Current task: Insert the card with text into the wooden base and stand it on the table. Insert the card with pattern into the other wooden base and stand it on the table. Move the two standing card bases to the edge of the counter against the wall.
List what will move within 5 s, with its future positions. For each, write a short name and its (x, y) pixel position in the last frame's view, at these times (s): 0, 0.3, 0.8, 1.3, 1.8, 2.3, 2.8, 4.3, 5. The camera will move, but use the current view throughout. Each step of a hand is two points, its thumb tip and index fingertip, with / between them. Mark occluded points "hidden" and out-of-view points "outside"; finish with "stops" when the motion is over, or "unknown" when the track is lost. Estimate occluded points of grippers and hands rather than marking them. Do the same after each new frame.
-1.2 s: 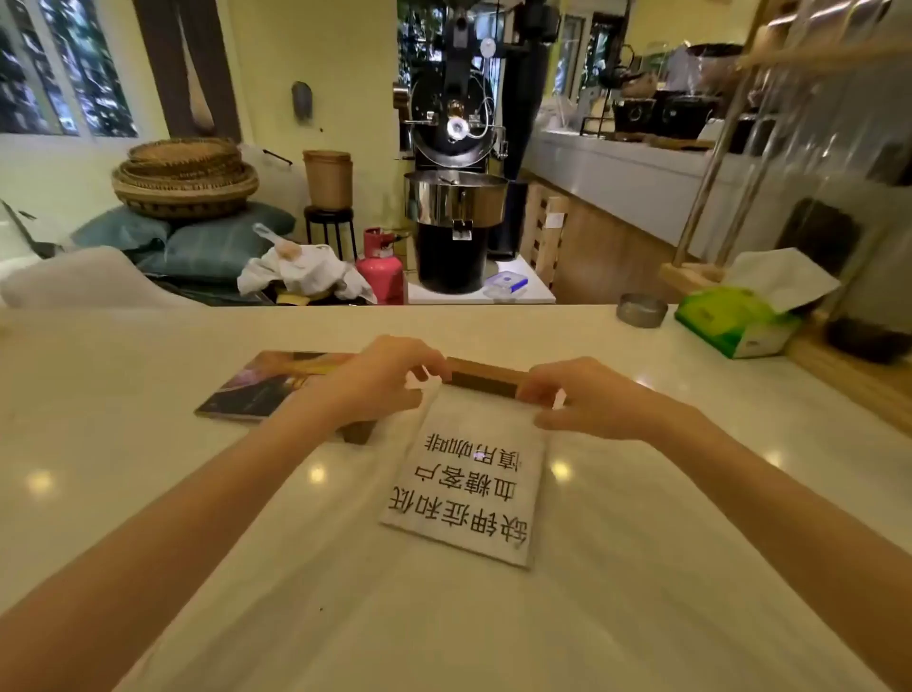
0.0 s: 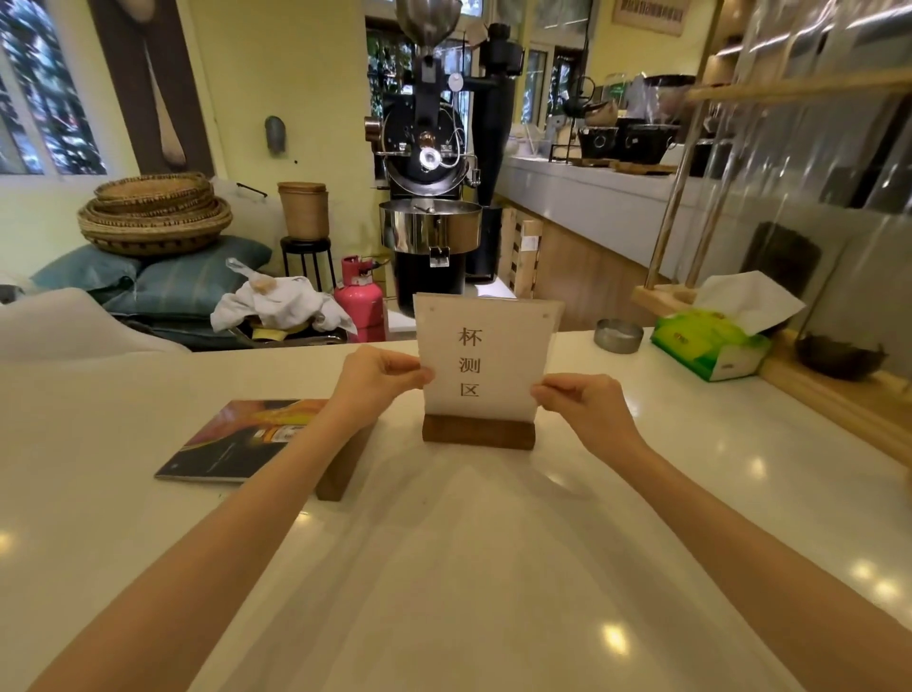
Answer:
white text sign with wooden base: (484, 371) (484, 362) (488, 357) (488, 357) (488, 357) (488, 357) (488, 357) (498, 373) (724, 384)
colorful picture sign with wooden base: (264, 442) (264, 442) (264, 442) (264, 442) (264, 433) (260, 389) (305, 395) (369, 405) (660, 380)
left hand: (429, 372)/(430, 363) (433, 360)/(431, 352) (384, 374)/(381, 384) (257, 467)/(262, 489) (264, 468)/(258, 466) (254, 438)/(233, 419) (286, 451)/(276, 434) (399, 458)/(397, 449) (651, 444)/(641, 435)
right hand: (534, 390)/(531, 388) (533, 379)/(530, 373) (457, 408)/(459, 413) (309, 364)/(299, 372) (329, 391)/(330, 392) (342, 375)/(325, 365) (364, 401)/(353, 376) (527, 418)/(533, 416) (709, 430)/(715, 431)

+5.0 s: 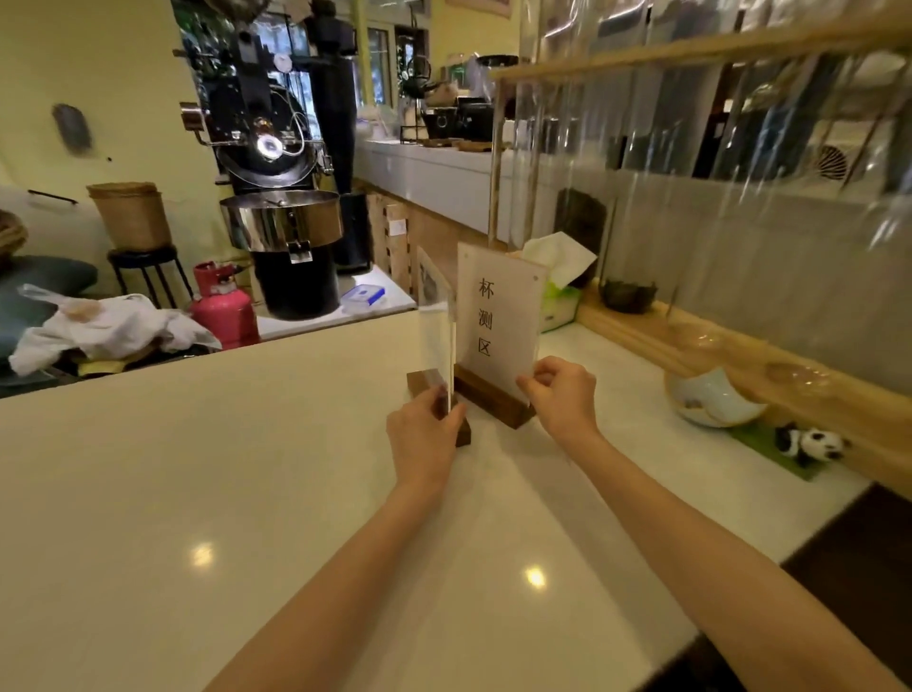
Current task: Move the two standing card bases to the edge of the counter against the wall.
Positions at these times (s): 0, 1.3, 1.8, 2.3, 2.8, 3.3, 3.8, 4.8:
white text sign with wooden base: (496, 335) (666, 272) (686, 255) stops
colorful picture sign with wooden base: (437, 342) (597, 290) (597, 292) (602, 294) stops
left hand: (464, 400)/(458, 394) (621, 339)/(599, 324) (616, 352)/(602, 331) (613, 371)/(609, 357) (619, 375)/(615, 358) (618, 374)/(612, 359) (626, 369)/(612, 353) (626, 372)/(612, 354)
right hand: (517, 377)/(522, 377) (645, 332)/(650, 334) (670, 292)/(664, 290) (628, 316)/(629, 316) (635, 318)/(637, 320) (634, 319)/(637, 318) (692, 281)/(689, 269) (666, 313)/(664, 308)

